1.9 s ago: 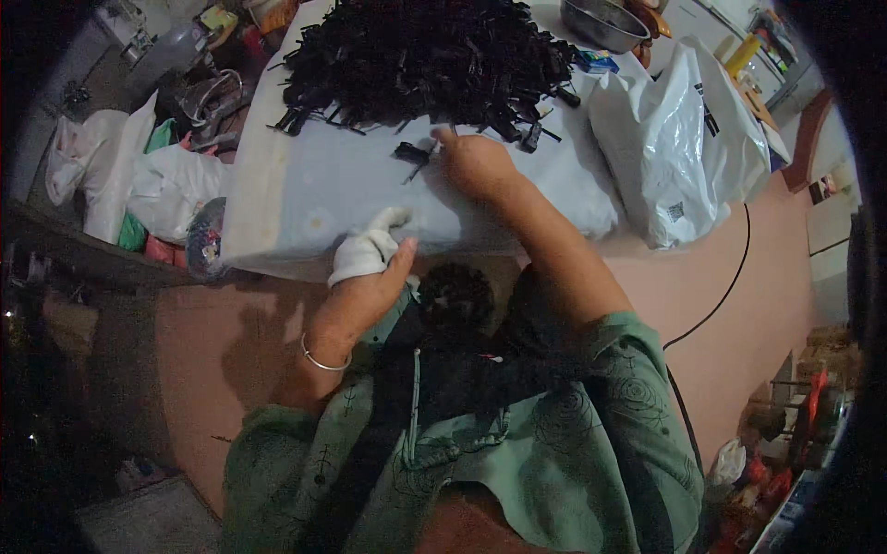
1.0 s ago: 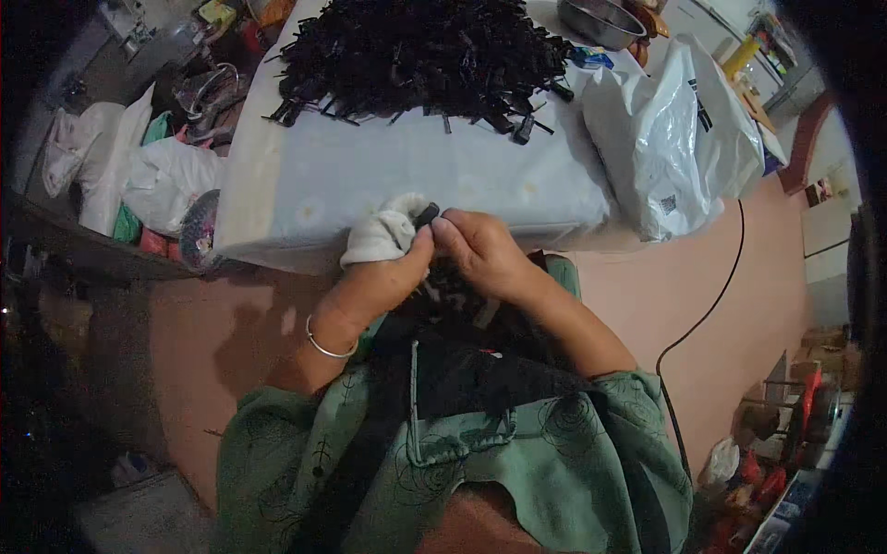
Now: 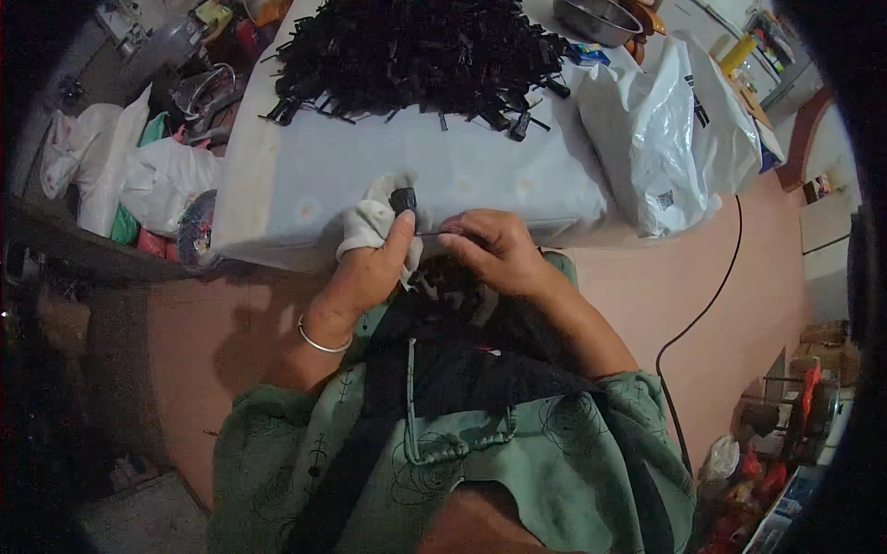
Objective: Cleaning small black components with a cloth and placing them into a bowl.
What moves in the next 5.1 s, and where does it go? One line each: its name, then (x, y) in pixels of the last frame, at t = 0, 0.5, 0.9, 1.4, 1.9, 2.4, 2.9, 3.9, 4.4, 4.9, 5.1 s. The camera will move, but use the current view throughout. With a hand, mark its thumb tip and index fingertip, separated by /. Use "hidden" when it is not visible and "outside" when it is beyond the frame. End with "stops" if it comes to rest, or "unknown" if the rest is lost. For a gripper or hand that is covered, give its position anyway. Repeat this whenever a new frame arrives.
white cloth: (374, 224) (388, 234) (387, 237) (382, 241) (376, 248) (384, 247) (412, 257) (397, 252) (382, 231) (398, 238) (400, 250)
small black plastic component: (403, 202) (420, 226) (419, 225) hidden hidden hidden hidden hidden hidden hidden hidden
small black plastic component: hidden hidden hidden hidden hidden (494, 177) (472, 204) (441, 228) (413, 216) (428, 228) (430, 233)
left hand: (413, 222)/(411, 197) (420, 240)/(416, 211) (422, 240)/(420, 210) (421, 246)/(420, 211) (415, 253)/(417, 231) (421, 251)/(426, 229) (428, 229)/(445, 237) (439, 242)/(436, 227) (421, 228)/(420, 202) (434, 243)/(439, 219) (428, 251)/(427, 226)
right hand: (445, 244)/(443, 228) (440, 240)/(451, 246) (437, 240)/(446, 247) (467, 183)/(472, 200) (481, 91)/(496, 89) (515, 147)/(523, 142) (495, 206)/(487, 181) (438, 232)/(446, 252) (451, 252)/(449, 235) (443, 244)/(454, 249) (434, 242)/(445, 254)

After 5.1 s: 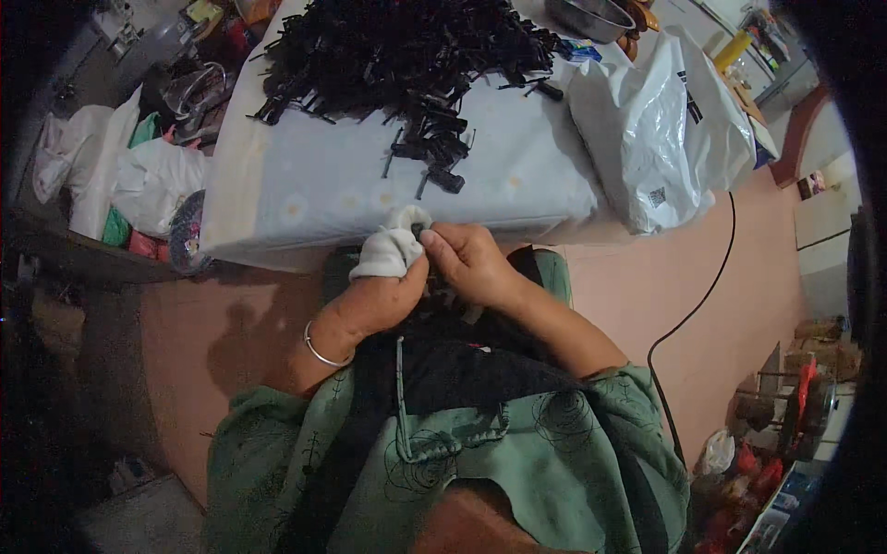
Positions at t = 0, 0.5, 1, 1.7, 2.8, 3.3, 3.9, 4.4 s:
white cloth: (388, 249) (355, 229) (371, 230) (370, 240) (383, 245) (382, 241) (365, 241) (379, 258)
small black plastic component: (445, 180) (439, 188) (425, 224) (419, 222) (418, 231) (412, 233) (399, 229) (408, 240)
left hand: (417, 250)/(416, 225) (390, 220)/(394, 210) (409, 226)/(411, 215) (416, 242)/(415, 219) (413, 241)/(411, 213) (416, 247)/(417, 222) (405, 243)/(413, 218) (412, 261)/(415, 248)
right hand: (422, 240)/(433, 253) (450, 203)/(453, 184) (421, 253)/(426, 225) (430, 237)/(441, 249) (430, 239)/(433, 234) (424, 241)/(437, 252) (422, 240)/(431, 261) (411, 247)/(411, 271)

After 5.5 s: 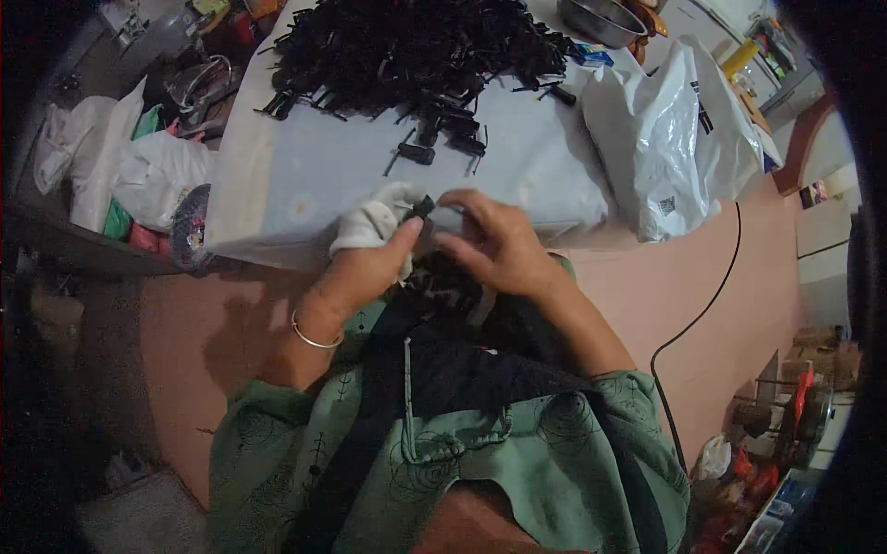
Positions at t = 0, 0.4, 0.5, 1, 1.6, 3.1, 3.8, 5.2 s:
white cloth: (371, 223) (377, 226) (377, 227) (376, 245) (370, 236) (391, 247) (385, 214) (391, 258)
small black plastic component: (421, 209) (423, 217) (426, 218) (422, 229) (410, 216) hidden hidden hidden
small black plastic component: (467, 145) (467, 145) (467, 145) (467, 145) (467, 145) (470, 144) (441, 208) (438, 227)
left hand: (417, 225)/(420, 201) (416, 225)/(418, 207) (420, 227)/(422, 209) (430, 248)/(429, 224) (422, 231)/(418, 209) (437, 249)/(440, 226) (428, 210)/(427, 196) (432, 245)/(432, 222)
right hand: (442, 244)/(442, 209) (425, 277)/(418, 254) (424, 280)/(417, 260) (438, 228)/(447, 246) (438, 238)/(435, 243) (485, 164)/(484, 156) (454, 250)/(441, 231) (433, 232)/(431, 256)

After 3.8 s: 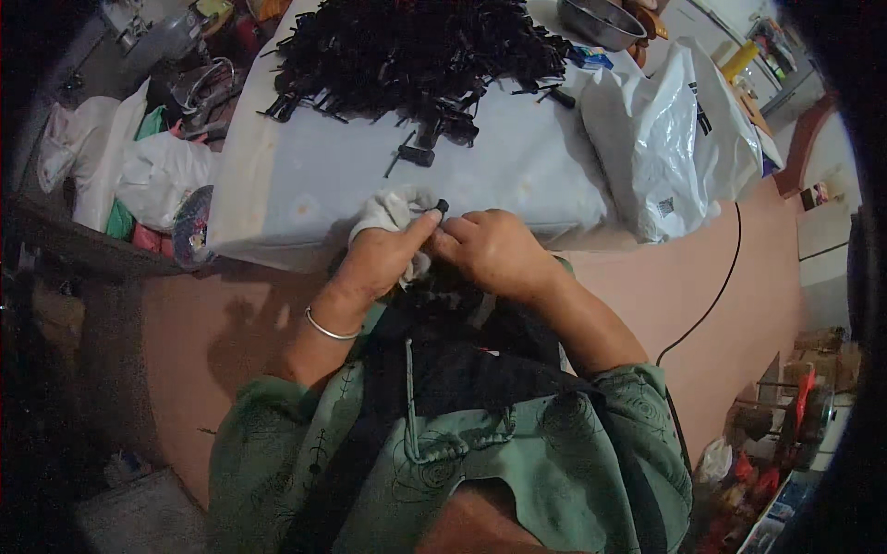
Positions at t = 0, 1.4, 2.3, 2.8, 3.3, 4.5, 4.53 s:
white cloth: (385, 216) (391, 259) (388, 248) (388, 254) (348, 237) (384, 255) (385, 255)
small black plastic component: (439, 209) (436, 228) (428, 234) (417, 233) hidden hidden hidden
small black plastic component: (416, 155) (416, 155) (416, 155) (416, 155) (418, 159) (426, 230) (425, 232)
left hand: (428, 212)/(427, 199) (431, 247)/(431, 224) (424, 248)/(426, 217) (423, 251)/(428, 235) (391, 224)/(393, 211) (425, 247)/(422, 220) (425, 248)/(421, 221)
right hand: (453, 252)/(440, 232) (432, 234)/(430, 257) (437, 250)/(445, 255) (419, 242)/(425, 262) (429, 172)/(437, 158) (425, 235)/(429, 254) (426, 235)/(427, 254)

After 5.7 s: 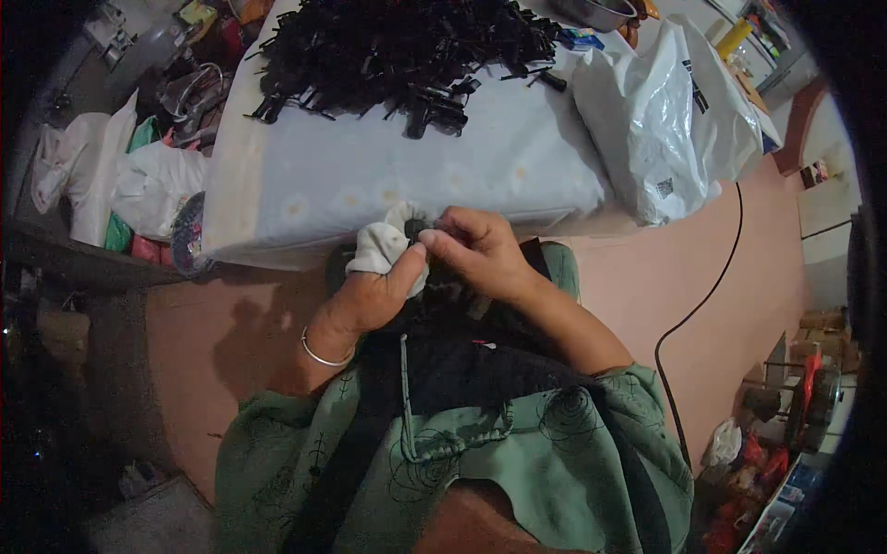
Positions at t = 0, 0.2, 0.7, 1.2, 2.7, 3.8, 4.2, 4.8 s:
white cloth: (383, 244) (377, 239) (372, 241) (355, 232) (372, 247) (380, 250) (359, 228) (378, 244)
small black plastic component: (449, 119) (449, 119) (449, 119) (459, 163) (428, 219) (418, 222) (387, 207) (405, 227)
left hand: (420, 248)/(418, 216) (416, 245)/(411, 218) (419, 245)/(415, 208) (403, 219)/(401, 197) (420, 239)/(420, 215) (417, 238)/(417, 225) (400, 220)/(400, 197) (409, 244)/(403, 225)
right hand: (428, 242)/(436, 245) (429, 238)/(441, 246) (447, 169)/(458, 173) (468, 178)/(475, 159) (427, 227)/(441, 234) (419, 226)/(417, 247) (437, 245)/(434, 234) (417, 234)/(428, 248)

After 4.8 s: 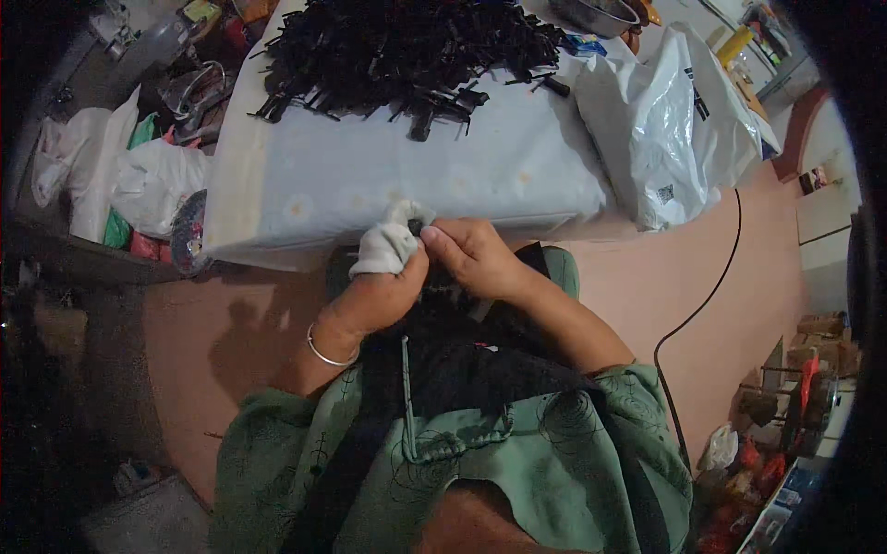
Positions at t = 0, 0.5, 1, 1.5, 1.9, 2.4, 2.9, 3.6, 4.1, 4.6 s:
white cloth: (385, 244) (370, 237) (367, 230) (364, 229) (374, 250) (374, 230) (371, 230) (373, 248) (376, 235) (386, 240)
small black plastic component: (420, 126) (429, 126) (439, 128) (444, 130) (442, 191) (431, 209) (425, 214) (415, 219) (410, 217) (417, 223)
left hand: (416, 245)/(411, 226) (413, 240)/(411, 211) (403, 225)/(399, 197) (404, 220)/(402, 202) (388, 226)/(402, 218) (420, 224)/(424, 205) (424, 225)/(423, 206) (420, 235)/(412, 213) (410, 230)/(406, 208) (414, 239)/(407, 225)
right hand: (426, 235)/(435, 250) (431, 150)/(436, 145) (438, 143)/(456, 136) (428, 142)/(459, 140) (463, 203)/(462, 181) (425, 237)/(449, 226) (442, 223)/(451, 224) (425, 224)/(425, 247) (436, 238)/(432, 228) (424, 232)/(433, 247)

